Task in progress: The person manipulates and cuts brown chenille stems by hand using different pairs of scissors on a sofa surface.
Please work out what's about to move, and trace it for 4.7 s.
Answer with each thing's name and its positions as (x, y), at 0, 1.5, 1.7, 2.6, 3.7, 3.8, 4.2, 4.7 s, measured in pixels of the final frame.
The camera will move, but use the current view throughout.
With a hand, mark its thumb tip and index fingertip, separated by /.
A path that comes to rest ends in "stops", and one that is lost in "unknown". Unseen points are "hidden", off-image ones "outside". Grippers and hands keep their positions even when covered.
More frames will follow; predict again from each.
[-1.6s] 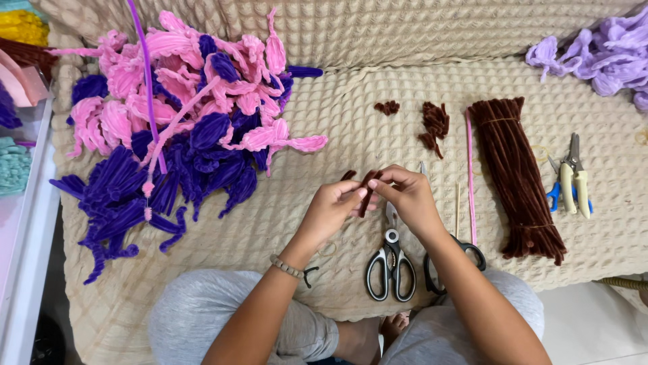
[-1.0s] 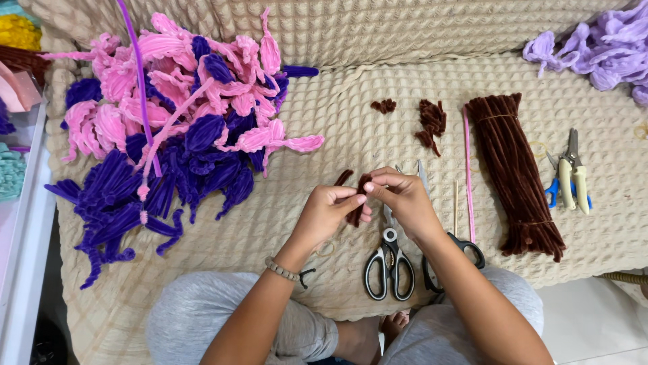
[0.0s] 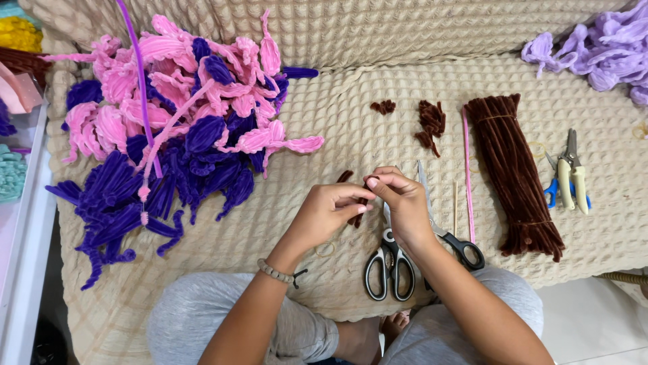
black and white kitchen scissors: (389, 248) (391, 265) (390, 264) (388, 263) (384, 262) stops
short bunch of brown chenille stems: (363, 200) (340, 209) (346, 217) (348, 222) stops
left hand: (367, 207)/(378, 194) (344, 228)/(355, 208) (346, 237)/(361, 218) (350, 243)/(364, 224) stops
right hand: (369, 181)/(366, 182) (408, 308)/(377, 266) (406, 308)/(374, 258) (383, 286)/(375, 248) (389, 292)/(366, 257) (386, 292)/(368, 250) (383, 290)/(365, 254) (381, 292)/(367, 246)

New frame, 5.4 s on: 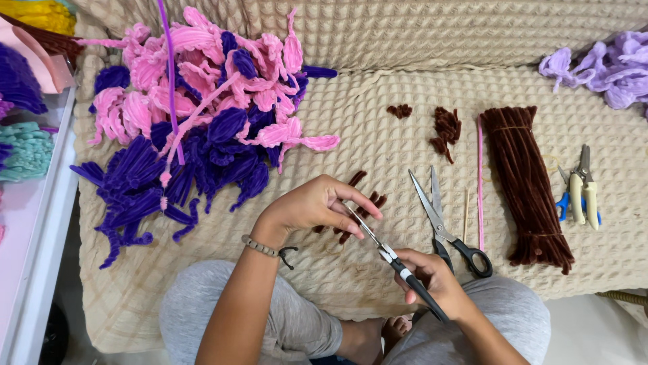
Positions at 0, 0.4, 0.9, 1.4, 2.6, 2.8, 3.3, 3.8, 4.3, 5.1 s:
black and white kitchen scissors: (398, 267) (400, 266) (400, 267) (403, 266) (390, 235) stops
short bunch of brown chenille stems: (362, 215) (363, 218) (367, 222) (370, 222) (379, 196) (377, 190) (370, 195) (368, 197) (369, 194) (440, 132)
left hand: (362, 237)/(378, 218) (360, 240)/(378, 219) (363, 245)/(383, 224) (368, 248)/(387, 224) (381, 220)/(396, 176) (372, 193)/(369, 165) (377, 197)/(376, 180) (372, 195)/(364, 177) (373, 195)/(366, 177) (357, 187)/(357, 175)
right hand: (406, 300)/(381, 260) (410, 294)/(381, 265) (409, 299)/(380, 261) (400, 299)/(389, 253) (387, 191)/(383, 195) (385, 198)/(381, 201) (366, 209)/(365, 216) (365, 210)/(357, 218) (366, 208)/(351, 212) (447, 141)/(444, 140)

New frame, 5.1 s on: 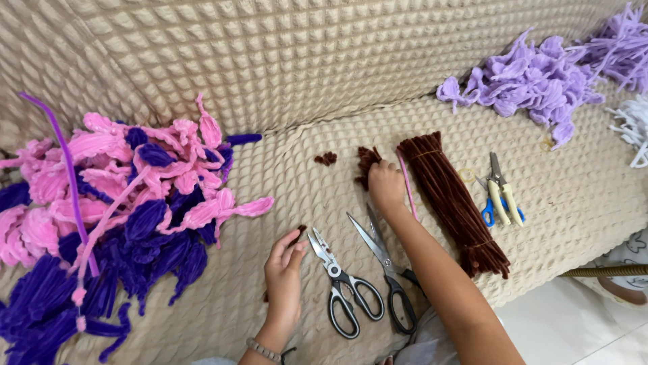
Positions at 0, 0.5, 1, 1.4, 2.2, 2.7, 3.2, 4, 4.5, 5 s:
long folded brown chenille stems: (287, 257) (300, 239) (293, 243) (301, 257) (290, 251) (304, 255) (297, 255) (294, 261) (254, 244) (250, 233)
left hand: (299, 246)/(298, 232) (298, 250)/(293, 243) (299, 232)/(299, 225) (305, 239)/(308, 232) (286, 234)/(289, 217) (295, 251)/(319, 243) (279, 238)/(297, 244) (272, 242)/(289, 245) (222, 231)/(236, 228) (218, 228)/(230, 220)
right hand: (380, 174)/(378, 173) (321, 242)/(325, 236) (317, 244)/(309, 229) (313, 269)/(302, 267) (304, 274)/(302, 276) (302, 272)/(303, 278) (304, 266)/(307, 254) (305, 256)/(290, 281) (380, 267)/(390, 257) (415, 301)/(414, 259)

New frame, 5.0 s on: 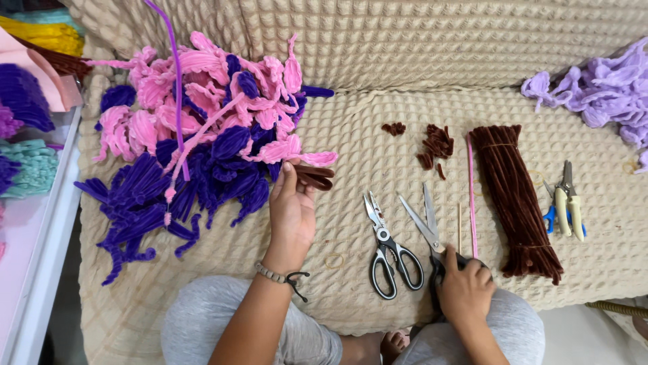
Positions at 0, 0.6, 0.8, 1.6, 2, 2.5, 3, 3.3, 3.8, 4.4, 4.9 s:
large black-handled scissors: (437, 246) (458, 248) (437, 287) (360, 262) (359, 245) (356, 248) (370, 258) (419, 239) (429, 242) stops
long folded brown chenille stems: (313, 176) (303, 170) (303, 169) (329, 178) (343, 192) (342, 190) (301, 166) (323, 175) (368, 208) (341, 193) (395, 229)
left hand: (286, 164)/(296, 160) (277, 164)/(285, 160) (280, 164)/(287, 162) (313, 177)/(318, 172) (335, 188)/(334, 179) (329, 181)/(333, 176) (271, 160)/(285, 155) (305, 151)/(322, 146) (369, 189)/(376, 194) (323, 166)/(334, 175) (377, 221)/(393, 222)
right hand: (442, 283)/(452, 245) (456, 275)/(455, 250) (433, 326)/(398, 284) (355, 295)/(339, 278) (355, 281)/(349, 277) (349, 283)/(348, 281) (362, 290)/(378, 255) (428, 273)/(450, 252) (369, 217)/(358, 226) (369, 222)/(362, 237) (430, 225)/(399, 236)

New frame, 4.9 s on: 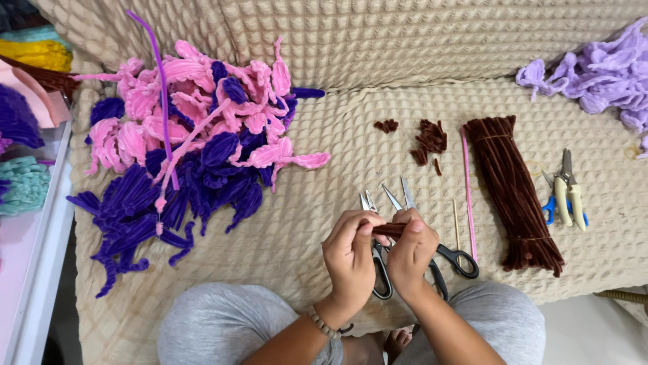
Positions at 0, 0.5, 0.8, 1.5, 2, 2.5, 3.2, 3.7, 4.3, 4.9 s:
large black-handled scissors: (423, 241) (423, 241) (423, 241) (423, 241) (422, 242) (382, 264) (313, 299) (337, 292) (367, 282) (409, 282)
long folded brown chenille stems: (385, 229) (386, 223) (377, 204) (359, 192) (337, 189) (290, 186) (270, 182) (304, 197) (331, 223) (338, 233)
left hand: (364, 223)/(382, 223) (359, 213)/(377, 217) (361, 205)/(356, 181) (359, 197)/(370, 203) (338, 191)/(349, 206) (282, 184)/(309, 197) (259, 184)/(297, 183) (297, 203)/(327, 202) (329, 233)/(330, 248) (341, 239)/(350, 247)
right hand: (420, 223)/(392, 236) (417, 217)/(393, 225) (398, 191)/(394, 213) (424, 261)/(434, 250) (434, 271)/(439, 242) (395, 290)/(385, 251) (386, 330)/(344, 310) (394, 334)/(344, 297) (362, 296)/(356, 300) (375, 317)/(378, 315)

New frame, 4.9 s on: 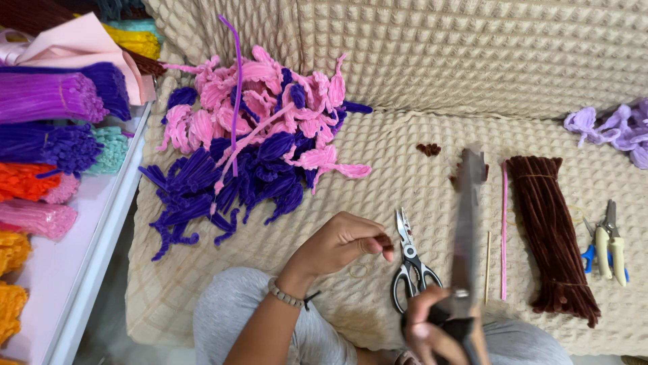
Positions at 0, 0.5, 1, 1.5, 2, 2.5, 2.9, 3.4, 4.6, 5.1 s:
large black-handled scissors: (462, 294) (447, 247) (448, 255) stops
long folded brown chenille stems: (383, 241) (352, 198) (386, 212) (364, 221) (374, 225) (363, 228) (373, 226) (363, 230) (380, 233) (381, 248)
single short brown chenille piece: hidden hidden hidden (390, 224) (380, 236) (360, 242) hidden hidden hidden hidden
left hand: (387, 247)/(391, 257) (358, 191)/(369, 194) (390, 218)/(393, 227) (367, 226)/(363, 230) (387, 233)/(392, 226) (362, 233)/(361, 232) (380, 236)/(385, 230) (361, 238)/(354, 235) (371, 246)/(377, 239) (383, 243)/(393, 219)
right hand: (413, 326)/(415, 325) (461, 274)/(461, 266) (403, 219)/(402, 207) (406, 213)/(405, 212) (391, 221)/(392, 219) (372, 232)/(372, 233) (386, 224)/(385, 224) (374, 233)/(372, 240) (383, 230)/(380, 223) (394, 233)/(392, 230)

